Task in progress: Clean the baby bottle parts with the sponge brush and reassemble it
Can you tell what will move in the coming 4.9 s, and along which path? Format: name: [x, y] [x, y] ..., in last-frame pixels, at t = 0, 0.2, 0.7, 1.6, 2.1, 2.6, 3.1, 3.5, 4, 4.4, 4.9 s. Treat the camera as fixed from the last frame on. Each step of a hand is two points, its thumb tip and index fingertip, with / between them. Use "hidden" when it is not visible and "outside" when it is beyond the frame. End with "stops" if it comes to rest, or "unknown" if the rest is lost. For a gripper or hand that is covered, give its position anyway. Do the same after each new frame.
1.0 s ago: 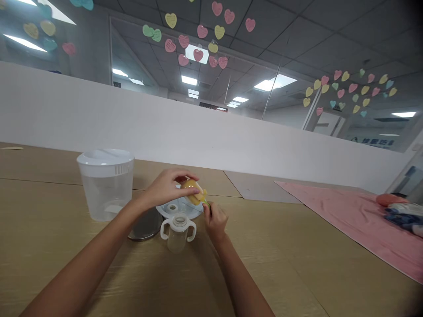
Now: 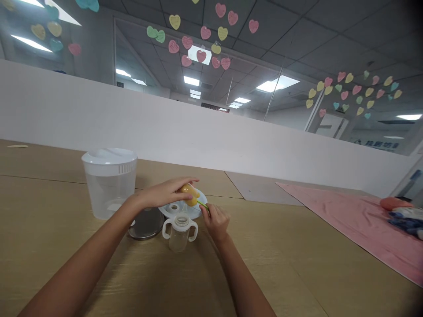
yellow sponge brush with green handle: [198, 203] [201, 201] [199, 201] [196, 200] [190, 199] [196, 194] [198, 194] stops
clear bottle cap: [187, 190] [189, 189] [185, 191] [180, 191] [163, 186] [150, 209] stops
clear silicone nipple: hidden hidden hidden hidden hidden hidden hidden [182, 204] [177, 181] [179, 184] [183, 184]
left hand: [193, 195]/[198, 181] [191, 200]/[202, 180] [187, 202]/[199, 186] [180, 202]/[194, 189] [160, 194]/[167, 181] [151, 213]/[159, 203] [174, 197]/[178, 193] [182, 207]/[184, 204] [177, 184]/[181, 178] [179, 185]/[182, 181] [184, 182]/[185, 181]

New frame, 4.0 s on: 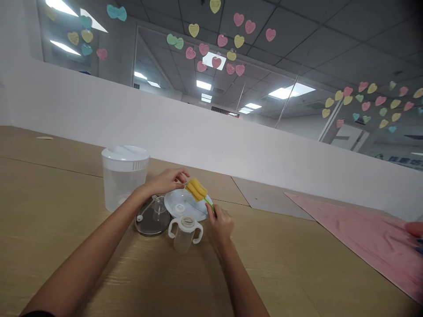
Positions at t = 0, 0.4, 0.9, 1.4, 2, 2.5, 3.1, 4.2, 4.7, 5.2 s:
white screw collar ring: [180, 208] [180, 208] [180, 208] [180, 208] [180, 208] [180, 208] [180, 208] [180, 208] [181, 210] [196, 188]
clear silicone nipple: [186, 182] [188, 185] [192, 186] [185, 172] [184, 181] [185, 187] [185, 182] [157, 221] stops
left hand: [186, 185]/[190, 179] [188, 186]/[191, 182] [193, 184]/[193, 182] [188, 173]/[181, 174] [188, 182]/[186, 182] [187, 187]/[188, 186] [186, 185]/[188, 175] [164, 209]/[164, 206] [177, 213]/[180, 213] [193, 188]/[196, 189]

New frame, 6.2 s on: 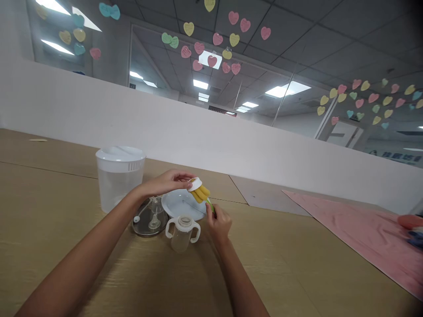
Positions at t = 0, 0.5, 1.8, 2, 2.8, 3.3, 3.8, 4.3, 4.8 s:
yellow sponge brush with green handle: [207, 199] [207, 202] [200, 198] [201, 197] [210, 194] [194, 200] [193, 202] [199, 196] [210, 206]
baby bottle with white handles: [182, 233] [182, 233] [182, 233] [181, 233] [185, 187] [175, 182] [181, 194] [169, 177] [194, 194]
white screw collar ring: [194, 184] [198, 192] [152, 221] stops
left hand: [195, 186]/[198, 179] [196, 199]/[201, 186] [174, 209]/[167, 204] [191, 213]/[185, 208] [186, 199]/[194, 183] [178, 184]/[189, 181] [187, 194]/[199, 194] [177, 180]/[184, 178] [198, 186]/[194, 168]
right hand: [208, 205]/[209, 210] [208, 207]/[209, 211] [208, 203]/[211, 212] [209, 204]/[211, 212] [217, 204]/[218, 199] [203, 207]/[202, 202] [201, 207]/[201, 205] [208, 205]/[208, 202] [216, 212]/[214, 214]

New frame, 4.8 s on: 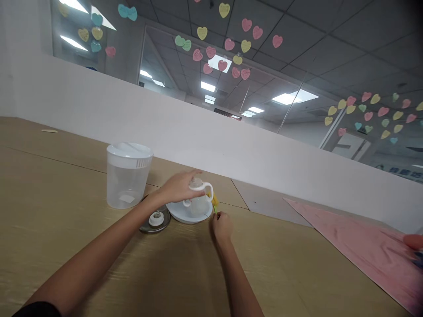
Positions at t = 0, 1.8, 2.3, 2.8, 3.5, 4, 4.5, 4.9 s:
yellow sponge brush with green handle: [215, 208] [211, 221] stops
baby bottle with white handles: [198, 195] [184, 235] stops
weighted straw with clear disc: hidden hidden [169, 184] [181, 178] [188, 180] [197, 177] [201, 178] [201, 184]
thin wire straw brush: hidden [199, 207] [192, 195] [224, 169] [213, 179] [219, 173] [214, 172] [206, 177]
right hand: [217, 214]/[215, 217] [207, 215]/[201, 212] [190, 194]/[186, 196] [229, 170]/[218, 171] [214, 180]/[207, 180] [222, 175]/[215, 178] [216, 173]/[207, 177] [215, 170]/[209, 168]

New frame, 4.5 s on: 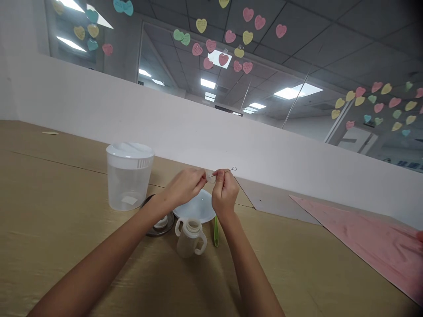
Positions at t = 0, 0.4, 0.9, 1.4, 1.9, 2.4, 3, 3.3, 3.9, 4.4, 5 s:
weighted straw with clear disc: [206, 178] [206, 184] [202, 181] [203, 187] [208, 190] [198, 185] [187, 181] [191, 170] [205, 194] [194, 223] [190, 233]
thin wire straw brush: [221, 172] [212, 178] [211, 178] [227, 182] hidden [271, 185] [236, 183] [232, 189] [216, 206] [199, 210] [199, 210]
left hand: [205, 178]/[202, 185] [205, 185]/[200, 188] [206, 181]/[198, 189] [208, 186]/[202, 189] [206, 191]/[203, 192] unknown
right hand: [222, 172]/[213, 177] [221, 169]/[215, 167] [212, 173]/[205, 175] [217, 168]/[215, 177] [255, 160]/[251, 174] [269, 159]/[261, 166] [238, 173]/[236, 177] [236, 178]/[233, 183] [225, 196]/[227, 199] [219, 183]/[220, 188] [217, 183]/[218, 189]

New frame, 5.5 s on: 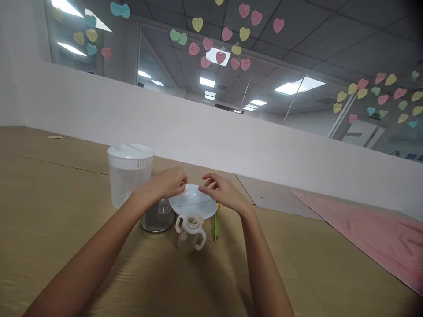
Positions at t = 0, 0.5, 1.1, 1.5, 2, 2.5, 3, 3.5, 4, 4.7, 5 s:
white screw collar ring: [182, 188] [201, 177] [204, 185] [205, 204] [191, 219] stops
clear silicone nipple: hidden [201, 173] [204, 187] [206, 195] [196, 208] [192, 214] stops
left hand: [183, 187]/[186, 189] [199, 165]/[200, 172] [205, 177]/[203, 177] [189, 234]/[189, 203] [189, 232]/[187, 209] [189, 231]/[186, 207] [190, 230]/[188, 208] [190, 230]/[188, 208] [192, 230]/[186, 209] [165, 201]/[168, 197] [163, 208]/[164, 204]
right hand: [202, 188]/[202, 182] [192, 180]/[200, 158] [197, 180]/[201, 176] [198, 200]/[199, 198] [195, 218]/[189, 213] [184, 208]/[194, 211] [188, 200]/[186, 199] [185, 222]/[185, 202] [182, 212]/[190, 211] [180, 201]/[195, 214] [181, 199]/[196, 214]

